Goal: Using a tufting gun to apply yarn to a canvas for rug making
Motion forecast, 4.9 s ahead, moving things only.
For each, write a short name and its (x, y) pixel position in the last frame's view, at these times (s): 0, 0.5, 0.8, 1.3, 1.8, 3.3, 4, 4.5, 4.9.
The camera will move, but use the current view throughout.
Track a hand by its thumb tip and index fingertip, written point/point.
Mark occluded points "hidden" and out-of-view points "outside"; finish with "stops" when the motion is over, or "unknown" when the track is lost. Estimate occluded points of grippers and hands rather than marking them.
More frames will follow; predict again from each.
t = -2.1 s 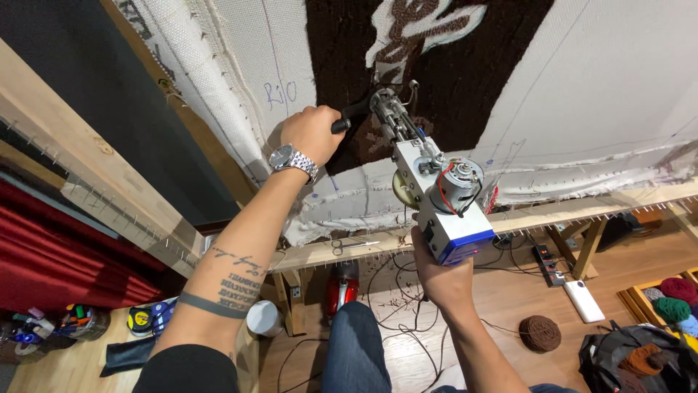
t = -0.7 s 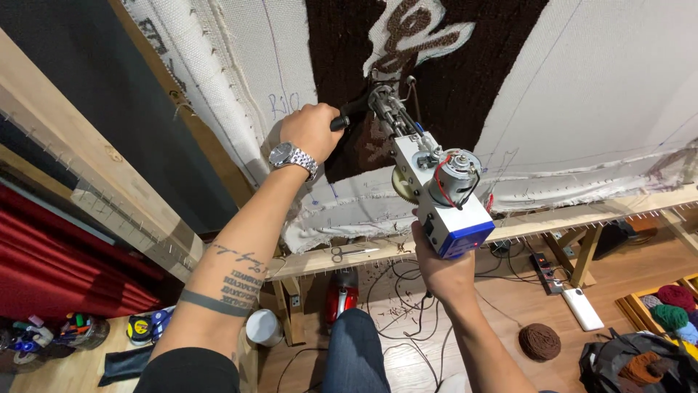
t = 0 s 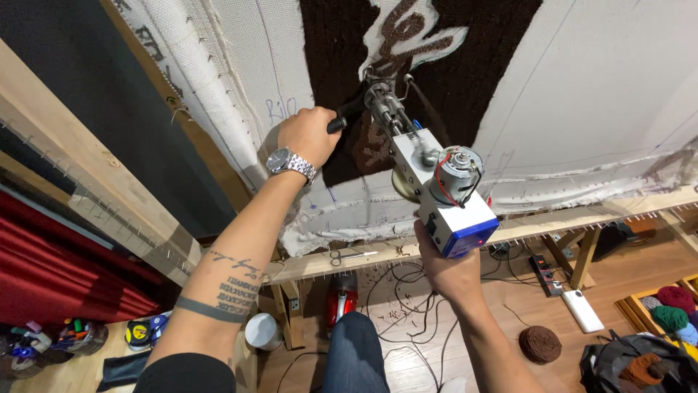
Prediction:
silver and blue tufting gun: (430, 175) (426, 176) (428, 174) (428, 174) (463, 195) (575, 253) (457, 269) (387, 303) (392, 301)
dark brown yarn strand: hidden hidden hidden hidden (418, 230) (474, 243) (385, 308) hidden hidden
left hand: (334, 130)/(331, 140) (333, 127)/(328, 137) (332, 126)/(328, 136) (334, 128)/(329, 137) (381, 162)/(380, 163) (487, 224)/(481, 229) (382, 270)/(386, 279) (337, 311)/(347, 332) (348, 313)/(349, 323)
right hand: (411, 225)/(421, 217) (410, 229)/(421, 219) (409, 227)/(416, 219) (406, 222)/(423, 218) (440, 246)/(451, 268) (561, 309)/(561, 305) (467, 335)/(473, 323) (418, 350)/(431, 342) (415, 335)/(432, 334)

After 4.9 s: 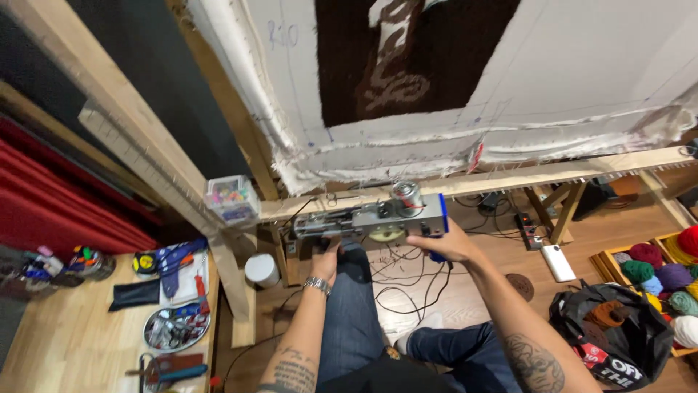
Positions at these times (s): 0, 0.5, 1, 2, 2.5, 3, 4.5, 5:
silver and blue tufting gun: (382, 219) (395, 215) (396, 213) (397, 212) (397, 209) (434, 198) (407, 160) (432, 188)
dark brown yarn strand: hidden hidden hidden hidden (367, 235) (389, 218) (542, 259) (563, 217)
left hand: (341, 236)/(341, 245) (356, 238)/(355, 240) (349, 244)/(349, 241) (358, 240)/(353, 233) (351, 241)/(352, 236) (380, 201)/(369, 207) (370, 162)/(364, 161) (391, 176)/(392, 188)
right hand: (399, 237)/(414, 239) (414, 243)/(432, 259) (413, 243)/(431, 260) (414, 239)/(430, 256) (413, 245)/(428, 257) (450, 236)/(464, 250) (580, 297)/(597, 292) unknown

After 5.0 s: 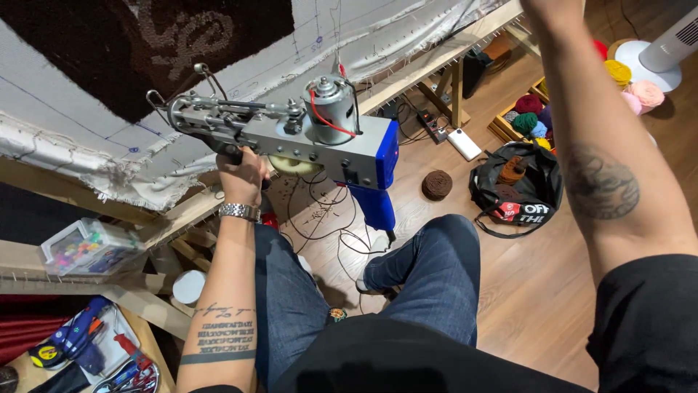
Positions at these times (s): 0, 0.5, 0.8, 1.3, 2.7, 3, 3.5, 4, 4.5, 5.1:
silver and blue tufting gun: (299, 141) (294, 143) (293, 128) (298, 95) (277, 87) (274, 89) (269, 90) stops
dark brown yarn strand: (429, 113) (418, 30) (389, 130) (230, 147) stops
left hand: (249, 147)/(255, 160) (241, 148)/(243, 162) (239, 144)/(243, 153) (238, 125)/(242, 135) (195, 95)/(197, 116) (192, 93)/(194, 114) (190, 93)/(191, 116) (187, 92)/(189, 118) (177, 90)/(180, 120) (179, 89)/(180, 122)

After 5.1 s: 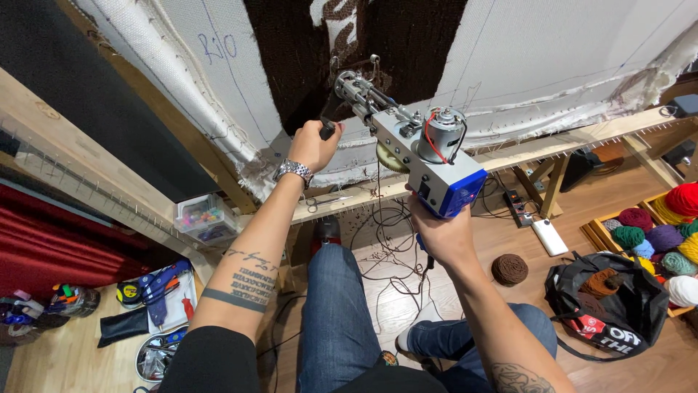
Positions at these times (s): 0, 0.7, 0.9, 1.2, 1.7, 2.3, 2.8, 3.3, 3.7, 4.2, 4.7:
silver and blue tufting gun: (412, 148) (393, 135) (373, 130) (387, 128) (379, 130) (380, 123) (381, 122) (381, 117) (377, 117) (379, 115) (380, 110)
left hand: (339, 127)/(330, 150) (329, 120)/(319, 136) (319, 111)/(304, 119) (316, 107)/(302, 118) (313, 103)/(296, 114) (311, 94)/(292, 105) (309, 93)/(292, 105) (309, 90)/(290, 100) (305, 85)/(288, 94) (307, 79)/(288, 89) (305, 76)/(286, 85)
right hand: (410, 200)/(406, 186) (395, 190)/(404, 172) (394, 195)/(398, 191) (377, 176)/(378, 175) (364, 180)/(381, 161) (361, 173)/(373, 165) (369, 168)/(380, 159) (368, 169)/(377, 159) (358, 163)/(373, 154) (355, 170)/(369, 167) (366, 166)/(372, 161)

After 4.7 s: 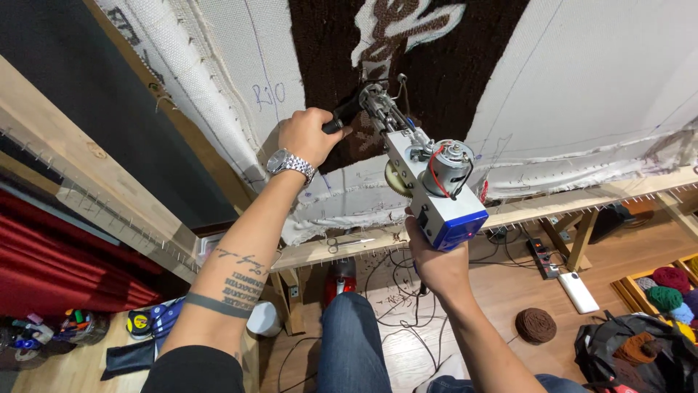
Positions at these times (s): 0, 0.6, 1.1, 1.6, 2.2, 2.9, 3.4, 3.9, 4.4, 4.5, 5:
silver and blue tufting gun: (421, 168) (423, 164) (426, 160) (427, 154) (426, 151) (436, 161) (498, 195) (508, 211) (565, 226) (557, 217) (505, 214)
dark brown yarn strand: (411, 242) (411, 242) (411, 242) (411, 242) (411, 242) (411, 242) (443, 220) (445, 225) (459, 228) (456, 234) (419, 237)
left hand: (345, 128)/(327, 137) (347, 125)/(327, 133) (346, 122)/(325, 131) (345, 119)/(325, 128) (347, 118)/(327, 125) (352, 123)/(337, 131) (441, 172)/(440, 154) (442, 195)/(445, 197) (461, 201)/(458, 201) (456, 204)/(456, 204) (424, 216)/(424, 211)
right hand: (406, 224)/(411, 219) (406, 217)/(411, 229) (406, 210)/(412, 219) (409, 210)/(410, 211) (408, 204)/(416, 215) (423, 216)/(425, 222) (492, 254)/(492, 268) (509, 272)/(515, 266) (549, 281)/(563, 285) (546, 284)/(558, 279) (497, 273)/(511, 303)

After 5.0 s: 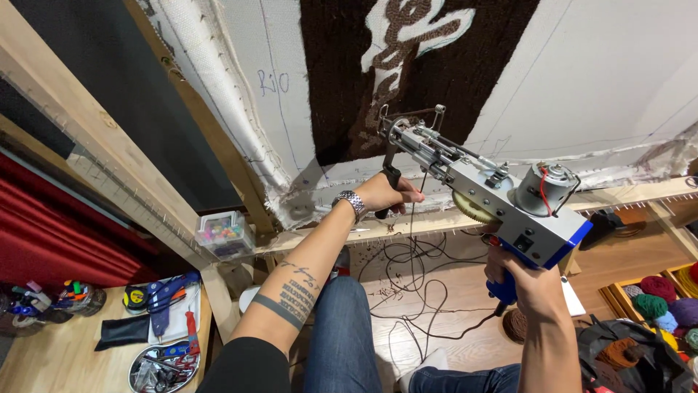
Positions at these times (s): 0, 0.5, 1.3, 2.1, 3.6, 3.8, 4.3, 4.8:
silver and blue tufting gun: (494, 196) (485, 194) (466, 186) (460, 185) (424, 171) (420, 172) (427, 168) (434, 167)
dark brown yarn strand: (413, 216) (409, 216) (402, 206) (399, 203) (398, 202) (391, 201) (389, 202) (394, 194)
left hand: (419, 199)/(419, 195) (418, 193)/(417, 196) (411, 187)/(412, 179) (410, 183)/(410, 175) (391, 160)/(386, 155) (388, 159)/(386, 154) (391, 150)/(390, 142) (396, 148)/(392, 139)
right hand: (482, 247)/(492, 273) (475, 244)/(486, 268) (458, 241)/(455, 233) (450, 237)/(446, 226) (410, 216)/(405, 208) (407, 218)/(403, 212) (409, 208)/(406, 205) (419, 208)/(416, 207)

